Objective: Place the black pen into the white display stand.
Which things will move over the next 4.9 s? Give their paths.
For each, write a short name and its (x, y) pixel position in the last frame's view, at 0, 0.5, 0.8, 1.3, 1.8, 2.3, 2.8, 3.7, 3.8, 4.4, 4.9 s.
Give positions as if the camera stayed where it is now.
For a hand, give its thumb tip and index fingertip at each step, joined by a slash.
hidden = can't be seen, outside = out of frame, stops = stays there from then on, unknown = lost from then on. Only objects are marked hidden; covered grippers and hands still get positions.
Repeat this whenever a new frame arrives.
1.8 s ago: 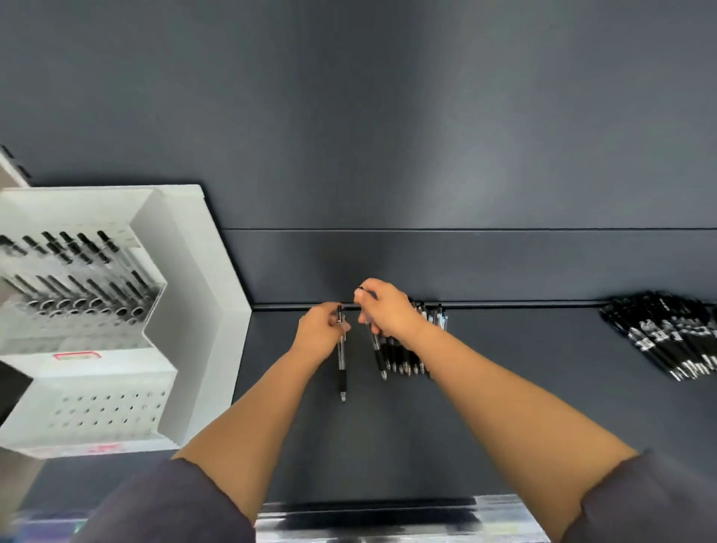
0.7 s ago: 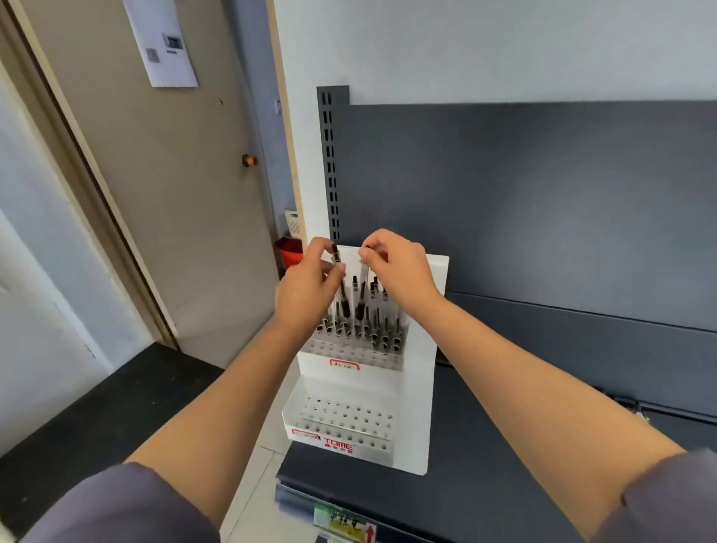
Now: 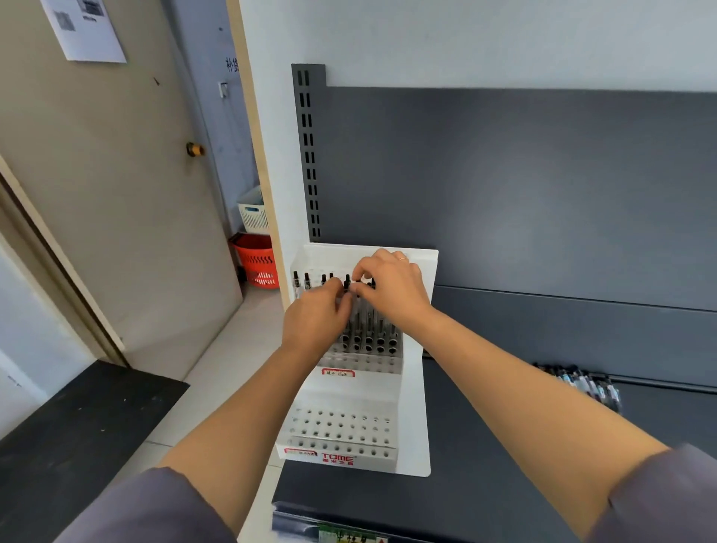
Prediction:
black gel pen: hidden hidden hidden hidden hidden hidden (548, 372) (496, 388) (464, 377) (305, 297) (319, 310)
black gel pen: hidden hidden hidden hidden hidden hidden (577, 397) (524, 388) (490, 374) (333, 302) (338, 314)
left hand: (348, 288)/(339, 295) (342, 282)/(339, 282) (343, 264)/(343, 261) (519, 301)/(516, 302) (574, 379)/(566, 363) (549, 380)/(530, 371) (549, 376)/(542, 364) (500, 361)/(494, 345) (467, 347)/(458, 333) (300, 270)/(293, 263) (317, 286)/(314, 274)
right hand: (349, 280)/(353, 276) (349, 281)/(354, 284) (364, 266)/(365, 258) (537, 306)/(531, 305) (614, 372)/(602, 368) (568, 376)/(573, 376) (563, 371)/(566, 364) (515, 347)/(510, 341) (483, 332)/(479, 328) (328, 259)/(324, 264) (329, 277)/(330, 277)

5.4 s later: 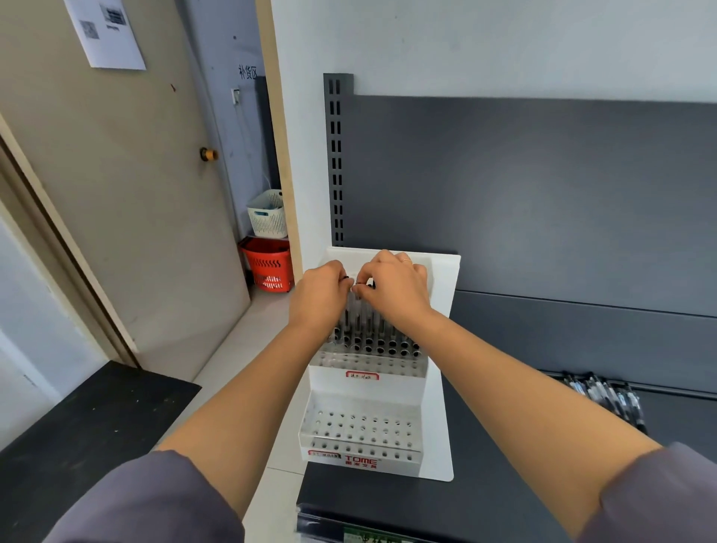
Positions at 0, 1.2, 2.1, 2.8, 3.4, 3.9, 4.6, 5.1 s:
black gel pen: hidden hidden hidden (581, 377) (556, 361) (365, 310) (322, 295) (321, 308)
black gel pen: hidden hidden hidden (623, 401) (601, 396) (405, 316) (335, 300) (332, 314)
left hand: (345, 273)/(340, 278) (600, 351)/(598, 340) (579, 389)/(558, 377) (580, 376)/(576, 363) (558, 364)/(555, 353) (368, 283)/(362, 268) (322, 268)/(317, 260) (320, 282)/(315, 286)
right hand: (353, 282)/(356, 282) (647, 356)/(631, 354) (605, 387)/(608, 386) (607, 369)/(610, 371) (586, 352)/(576, 362) (402, 272)/(395, 280) (330, 254)/(324, 263) (322, 280)/(325, 282)

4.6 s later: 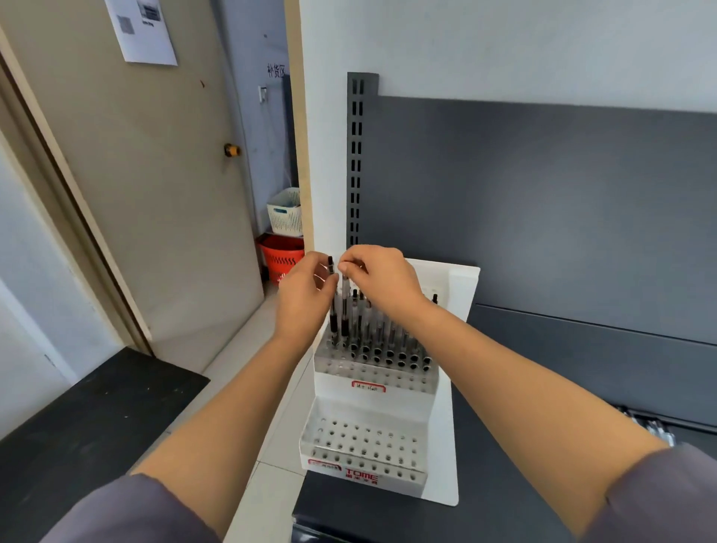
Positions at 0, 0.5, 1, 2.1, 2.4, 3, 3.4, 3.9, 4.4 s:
black gel pen: (333, 300) (331, 314) (332, 320) hidden hidden hidden hidden hidden hidden
black gel pen: (345, 307) (342, 320) (344, 322) hidden hidden hidden hidden hidden hidden
black gel pen: hidden hidden hidden (627, 447) (627, 447) (627, 447) (608, 448) (605, 412) (616, 435)
black gel pen: hidden hidden hidden hidden hidden hidden (623, 464) (628, 478) (610, 440)
left hand: (334, 273)/(330, 264) (332, 287)/(326, 290) (338, 289)/(330, 293) (569, 340)/(569, 330) (655, 399)/(652, 389) (616, 432)/(602, 407) (598, 425)/(585, 395) (582, 427)/(575, 418) (583, 444)/(581, 437)
right hand: (343, 260)/(337, 268) (334, 285)/(337, 287) (342, 281)/(342, 287) (593, 339)/(585, 336) (686, 404)/(668, 398) (640, 427)/(628, 429) (608, 414)/(600, 405) (619, 432)/(612, 414) (621, 453)/(608, 430)

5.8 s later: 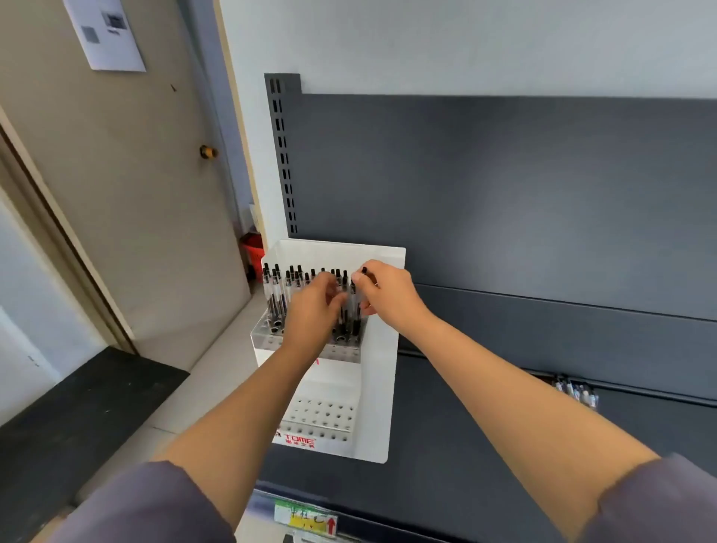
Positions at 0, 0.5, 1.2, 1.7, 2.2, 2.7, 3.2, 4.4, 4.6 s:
black gel pen: hidden hidden hidden (563, 417) (563, 417) (540, 416) (520, 383) (385, 337) (333, 312)
black gel pen: hidden hidden hidden hidden hidden (562, 421) (557, 401) (415, 352) (372, 322)
left hand: (343, 291)/(335, 283) (339, 289)/(339, 282) (361, 271)/(367, 263) (535, 329)/(534, 324) (565, 407)/(554, 382) (541, 394)/(534, 383) (521, 380)/(521, 357) (386, 316)/(380, 306) (335, 293)/(319, 250)
right hand: (356, 272)/(357, 285) (340, 282)/(348, 299) (393, 285)/(392, 280) (555, 342)/(546, 339) (594, 393)/(583, 387) (553, 386)/(562, 380) (542, 375)/(545, 367) (422, 307)/(420, 310) (381, 279)/(378, 289)

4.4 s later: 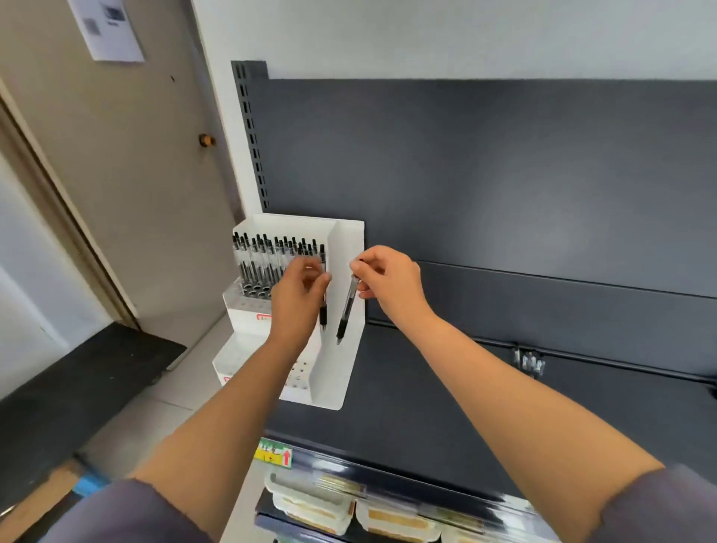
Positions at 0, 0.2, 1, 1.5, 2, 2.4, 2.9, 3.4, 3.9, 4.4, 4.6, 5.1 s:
black gel pen: (323, 288) (277, 265) (274, 255) (273, 260) (271, 272) (272, 272) hidden hidden hidden hidden hidden hidden
black gel pen: (350, 302) (313, 276) (289, 268) (288, 272) (287, 274) (286, 275) hidden hidden hidden hidden hidden hidden
black gel pen: hidden hidden hidden hidden hidden hidden hidden hidden (517, 376) (496, 382) (490, 375) (476, 360)
left hand: (327, 273)/(322, 263) (282, 251)/(268, 214) (283, 243)/(278, 216) (281, 247)/(278, 223) (273, 252)/(277, 240) (276, 254)/(277, 243) (285, 247)/(286, 232) (452, 294)/(457, 287) (518, 364)/(515, 346) (510, 360)/(502, 354) (493, 351)/(499, 339) (478, 349)/(482, 338)
right hand: (356, 263)/(354, 266) (320, 239)/(319, 248) (287, 232)/(287, 239) (285, 236)/(287, 242) (283, 241)/(287, 246) (281, 242)/(284, 247) (296, 233)/(297, 232) (468, 293)/(464, 296) (544, 356)/(538, 359) (517, 361)/(528, 353) (514, 356)/(520, 347) (506, 349)/(503, 345)

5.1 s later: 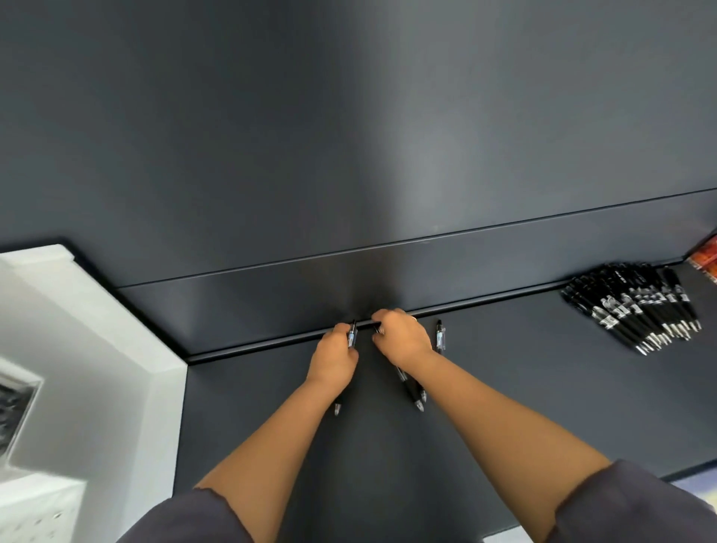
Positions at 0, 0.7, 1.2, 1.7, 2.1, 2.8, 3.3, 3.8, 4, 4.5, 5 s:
black gel pen: (348, 360) (250, 415) outside outside outside outside hidden hidden hidden hidden hidden
black gel pen: (401, 373) (298, 445) outside outside outside outside hidden hidden hidden hidden hidden
black gel pen: (421, 390) (421, 390) (421, 390) (421, 390) (421, 390) (421, 390) (421, 390) (421, 390) (421, 390) (421, 390) (413, 335)
black gel pen: (440, 338) (440, 338) (440, 338) (440, 338) (440, 338) (440, 338) (440, 338) (440, 338) (440, 338) (440, 338) (446, 367)
left hand: (347, 348)/(349, 327) (254, 394)/(254, 369) outside outside outside outside outside (190, 337)/(201, 312) (337, 328)/(341, 308) (428, 343)/(417, 332) (411, 337)/(402, 335)
right hand: (378, 333)/(375, 326) (277, 367)/(284, 383) outside outside outside outside outside (243, 323)/(247, 316) (380, 310)/(375, 310) (458, 331)/(456, 333) (429, 334)/(439, 334)

